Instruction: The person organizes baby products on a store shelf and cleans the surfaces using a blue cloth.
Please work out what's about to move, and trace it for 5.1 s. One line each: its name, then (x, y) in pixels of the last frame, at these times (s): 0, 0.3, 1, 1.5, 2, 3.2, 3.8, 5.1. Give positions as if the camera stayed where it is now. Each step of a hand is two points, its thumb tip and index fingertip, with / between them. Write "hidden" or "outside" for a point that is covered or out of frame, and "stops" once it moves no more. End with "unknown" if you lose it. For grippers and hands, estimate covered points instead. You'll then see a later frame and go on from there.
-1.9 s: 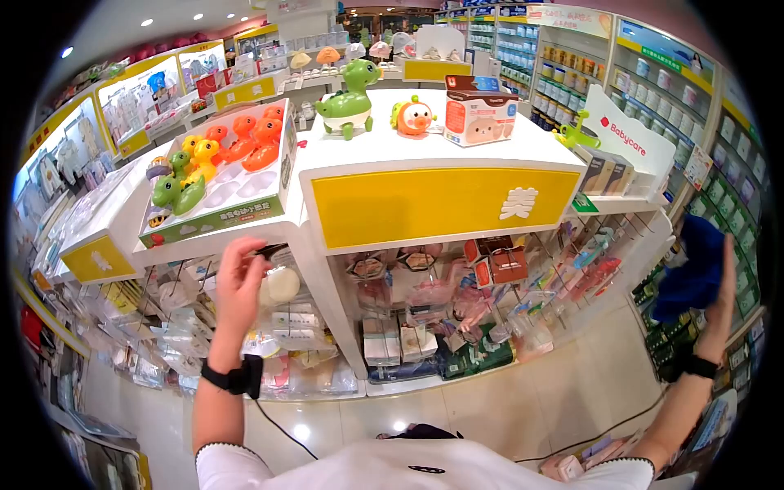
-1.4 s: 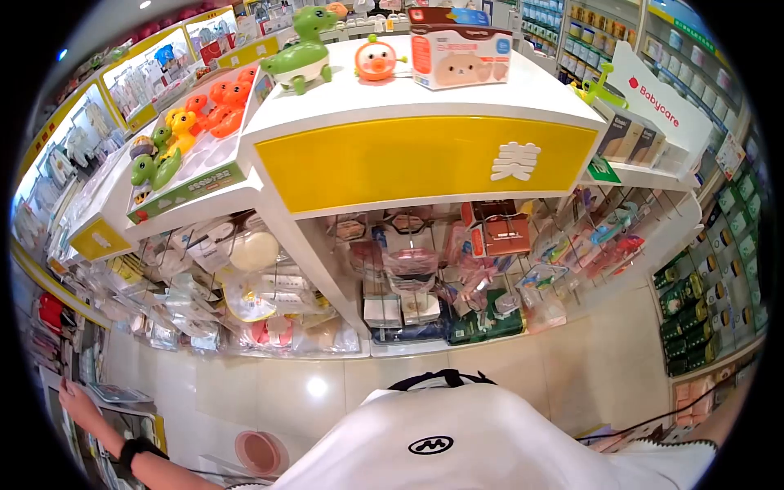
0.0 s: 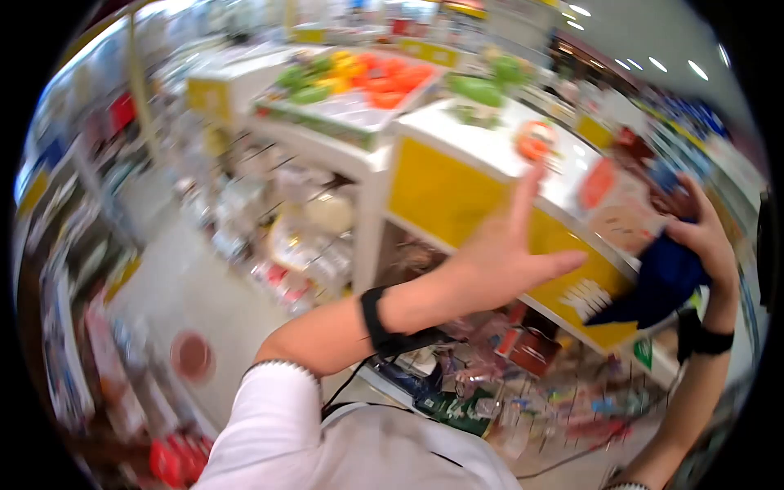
blue cleaning cloth: (659, 282) (616, 274) (576, 158) (611, 167) (673, 278) (639, 270) (608, 290) (286, 260)
pink and brown bear box: (637, 196) (514, 169) (362, 125) (355, 141) (397, 151) (644, 179) (615, 157) (615, 157)
round orange toy: (534, 141) (534, 141) (534, 141) (534, 141) (534, 141) (534, 141) (534, 141) (540, 123)
left hand: (571, 258)/(543, 168) (456, 144)/(475, 141) (329, 122)/(330, 104) (326, 142)/(321, 117) (366, 154)/(363, 121) (406, 218)/(417, 220) (380, 253)/(393, 237) (272, 275)/(286, 240)
right hand: (667, 226)/(664, 174) (629, 227)/(637, 169) (582, 166)/(574, 154) (607, 171)/(607, 160) (687, 250)/(678, 248) (654, 202)/(665, 214) (615, 231)/(626, 246) (553, 131)/(587, 107)

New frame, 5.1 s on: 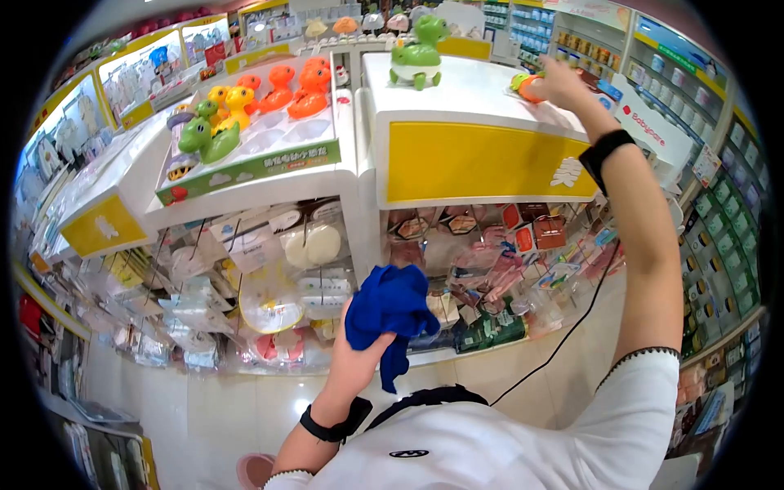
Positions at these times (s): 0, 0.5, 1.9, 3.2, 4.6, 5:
blue cleaning cloth: (392, 312) (429, 250) hidden (445, 461) (502, 442) (487, 432)
round orange toy: (529, 87) (512, 93) hidden hidden hidden hidden
left hand: (394, 335)/(370, 295) (451, 348)/(434, 265) (437, 434)/(434, 422) (432, 460)/(431, 451) (411, 483)/(411, 473) (408, 442)/(406, 435)
right hand: (531, 87)/(545, 59) (451, 258)/(436, 227) (544, 217)/(530, 213) (471, 458)/(464, 435) (500, 442)/(498, 433) (493, 436)/(488, 426)

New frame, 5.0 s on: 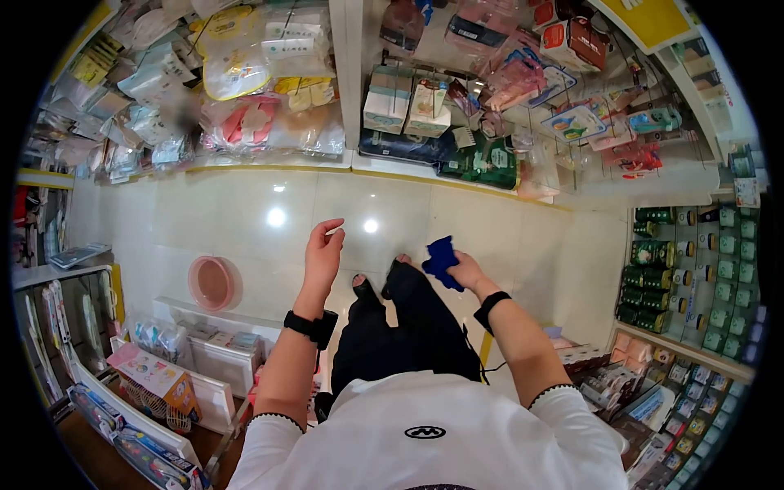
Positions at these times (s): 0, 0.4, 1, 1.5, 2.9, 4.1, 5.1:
blue cleaning cloth: (442, 263) (438, 231) (378, 138) (451, 149) (533, 176) (471, 190) (531, 149)
clear plastic-wrapped pack: (539, 165) (539, 165) (539, 165) (539, 165) (539, 165) (493, 143) (490, 142)
left hand: (341, 232)/(342, 224) (364, 195)/(363, 189) (377, 180)/(379, 176) (414, 170)/(415, 165) (434, 176)/(436, 175) (469, 183)/(470, 181) (466, 180)/(472, 163)
right hand: (448, 271)/(446, 257) (447, 237)/(444, 216) (389, 148)/(380, 140) (462, 166)/(454, 152) (534, 185)/(535, 175) (499, 147)/(509, 142) (523, 155)/(523, 148)

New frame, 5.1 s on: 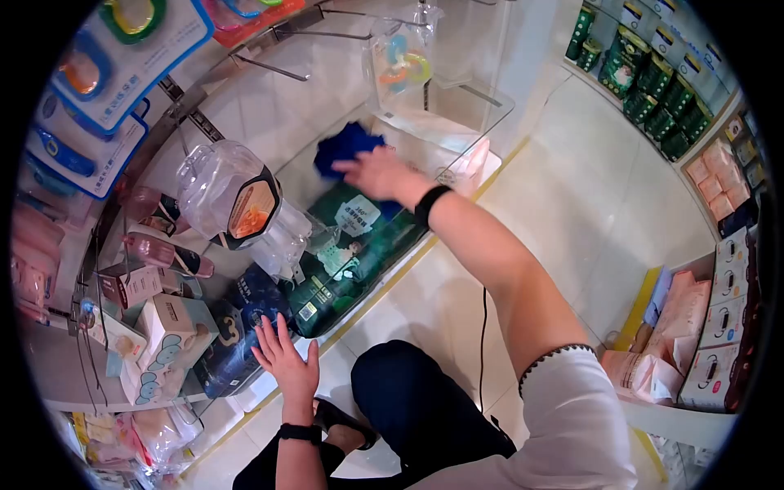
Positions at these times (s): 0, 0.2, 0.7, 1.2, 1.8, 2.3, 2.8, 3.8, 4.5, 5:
blue cleaning cloth: (348, 152) (401, 121) (511, 112) (486, 126) (317, 365) (322, 370) (260, 391) (390, 292) (347, 249) (411, 237)
left hand: (313, 344)/(280, 317) (312, 348)/(278, 316) (315, 348)/(280, 316) (311, 347)/(280, 316) (241, 424)/(237, 411) (227, 465)/(226, 457) (240, 481)/(238, 474) (280, 430)/(283, 424) (319, 440)/(323, 436) (297, 439)/(301, 436)
right hand: (348, 180)/(340, 167) (385, 126)/(381, 112) (510, 115)/(508, 107) (475, 143)/(467, 130) (329, 351)/(310, 341) (317, 367)/(312, 363) (279, 390)/(269, 392) (388, 302)/(391, 287) (330, 224)/(323, 209) (416, 231)/(413, 213)

